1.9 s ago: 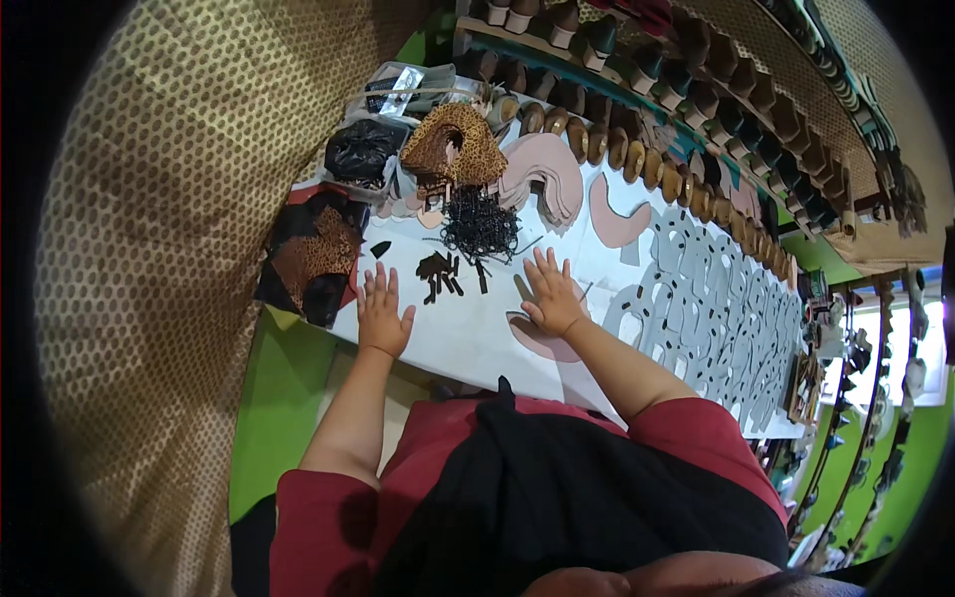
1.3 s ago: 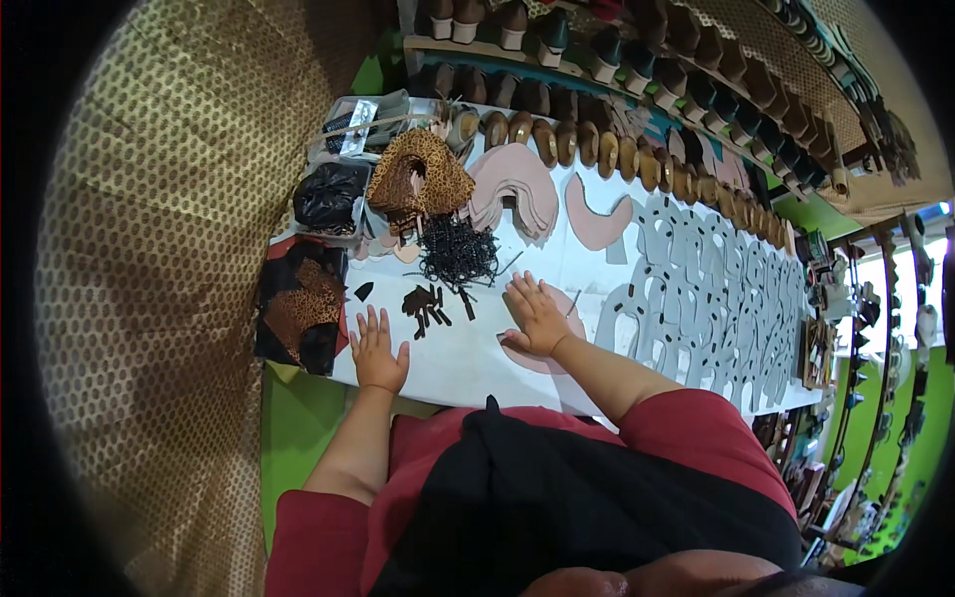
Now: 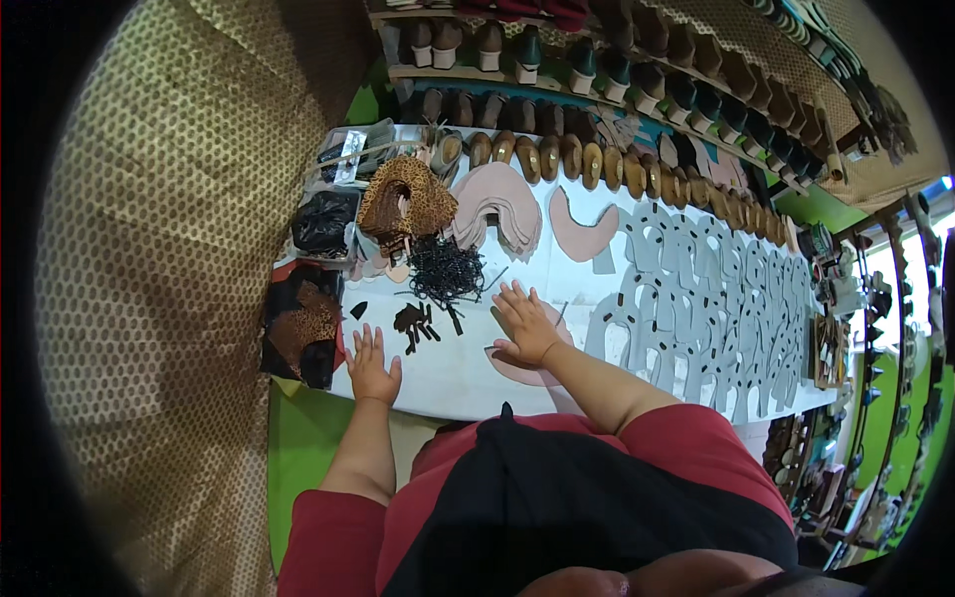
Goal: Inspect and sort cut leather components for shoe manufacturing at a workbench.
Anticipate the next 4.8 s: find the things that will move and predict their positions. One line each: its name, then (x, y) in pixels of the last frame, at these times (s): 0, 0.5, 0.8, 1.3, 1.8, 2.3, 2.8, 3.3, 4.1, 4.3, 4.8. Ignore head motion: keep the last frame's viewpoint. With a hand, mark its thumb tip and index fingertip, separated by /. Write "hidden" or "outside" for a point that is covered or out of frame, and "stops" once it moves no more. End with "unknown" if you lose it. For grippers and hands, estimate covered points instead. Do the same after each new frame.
right hand: (493, 345)/(494, 298) (494, 347)/(496, 299) (507, 324)/(518, 275) (497, 337)/(502, 293) (494, 335)/(494, 295) (480, 353)/(474, 308) (476, 350)/(474, 303) (468, 360)/(461, 313) (457, 359)/(451, 309) (457, 357)/(451, 307) (535, 299)/(541, 287)

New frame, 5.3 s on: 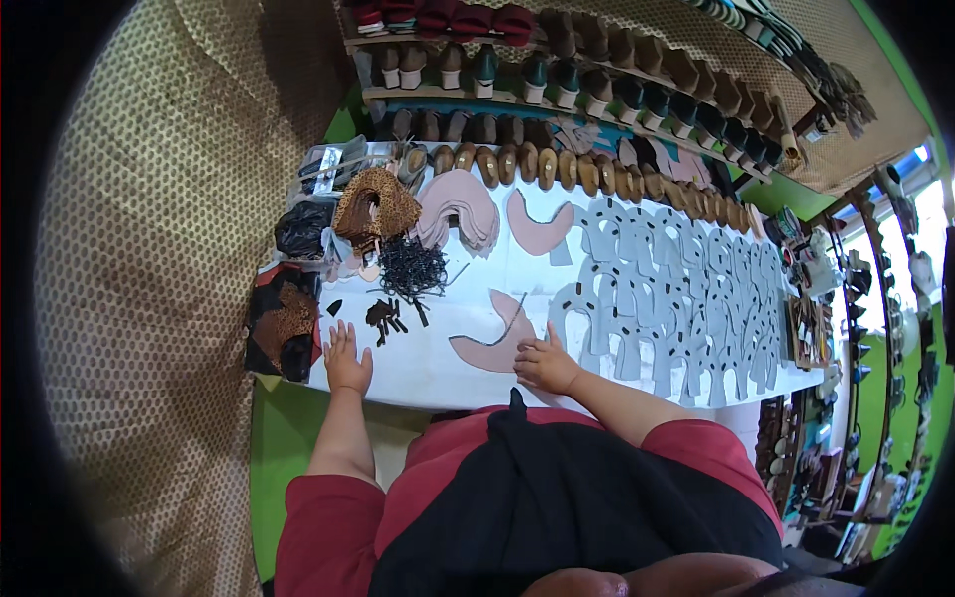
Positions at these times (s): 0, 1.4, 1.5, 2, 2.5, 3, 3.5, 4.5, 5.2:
pink U-shaped leather piece: (500, 354) (506, 379) stops
thin black trim strip: (513, 318) (512, 351) (513, 351) (515, 349) (509, 343) (508, 342) stops
right hand: (523, 378)/(519, 369) (532, 337)/(529, 334) (531, 338)/(530, 334) (529, 334)/(525, 322) (520, 328)/(514, 313) (523, 348)/(516, 343) (515, 340)/(508, 328) (506, 339)/(497, 318) (508, 352)/(516, 326)

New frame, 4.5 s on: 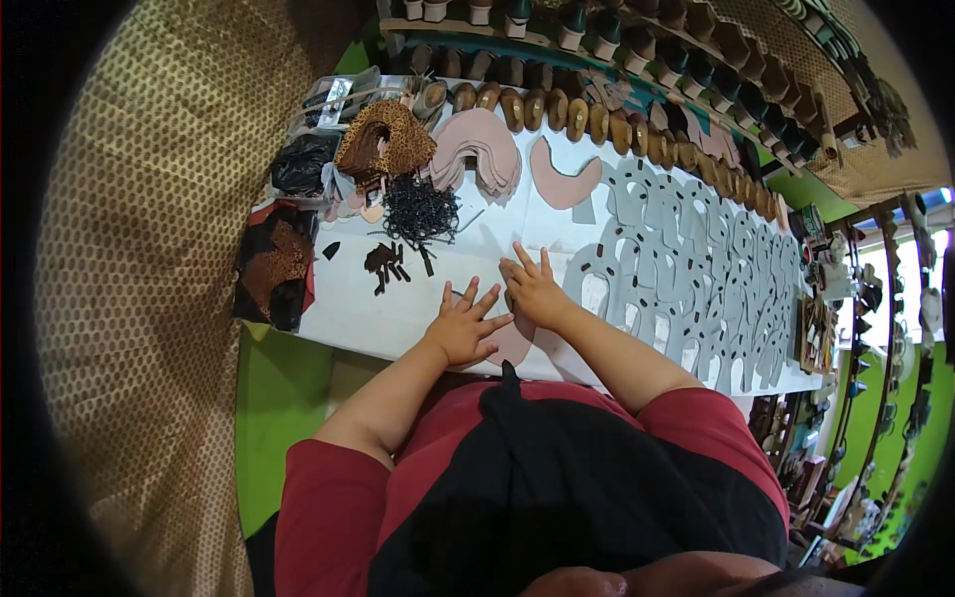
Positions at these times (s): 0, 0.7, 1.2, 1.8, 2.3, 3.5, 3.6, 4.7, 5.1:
right hand: (515, 296)/(507, 272) (515, 310)/(527, 283) (512, 316)/(525, 260) (475, 276)/(486, 229) (460, 316)/(460, 261) (459, 316)/(458, 264) (459, 315)/(458, 265) (469, 297)/(463, 254) (522, 259)/(523, 240)

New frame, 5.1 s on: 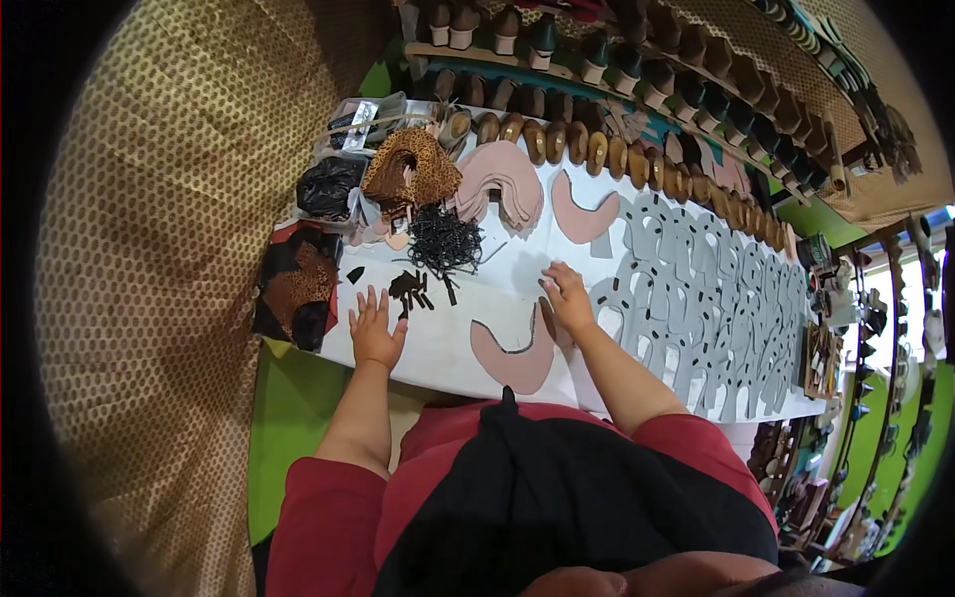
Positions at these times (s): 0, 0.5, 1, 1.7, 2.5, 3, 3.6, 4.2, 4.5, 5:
left hand: (401, 325)/(383, 291) (410, 322)/(390, 287) (526, 357)/(538, 329) unknown
right hand: (540, 291)/(540, 272) (537, 309)/(533, 303) (534, 306)/(535, 299) (532, 307)/(533, 300) (535, 305)/(533, 300) (535, 301)/(535, 289) (542, 309)/(535, 297) (538, 307)/(537, 300) stops

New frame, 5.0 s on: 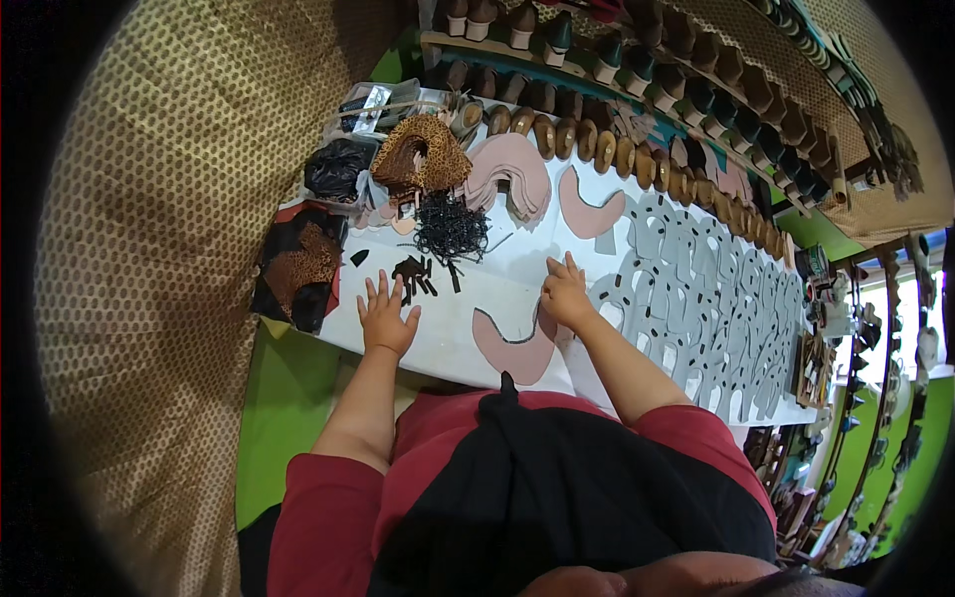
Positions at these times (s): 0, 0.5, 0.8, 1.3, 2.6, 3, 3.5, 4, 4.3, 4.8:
right hand: (546, 296)/(545, 292) (544, 291)/(545, 286) (549, 296)/(544, 290) (545, 290)/(545, 267) (492, 285)/(495, 247) (481, 316)/(482, 267) (478, 308)/(482, 262) (485, 317)/(482, 272) (485, 313)/(483, 269) (506, 261)/(494, 242)

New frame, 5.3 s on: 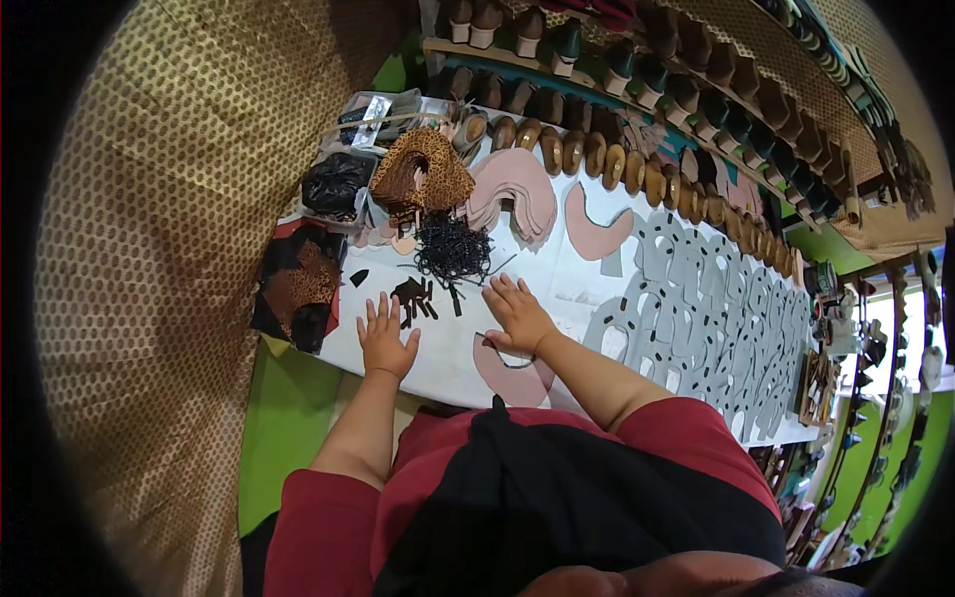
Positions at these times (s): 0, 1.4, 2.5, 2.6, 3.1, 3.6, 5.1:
right hand: (488, 335)/(489, 288) (490, 351)/(488, 303) (473, 360)/(473, 314) (475, 358)/(476, 311) unknown

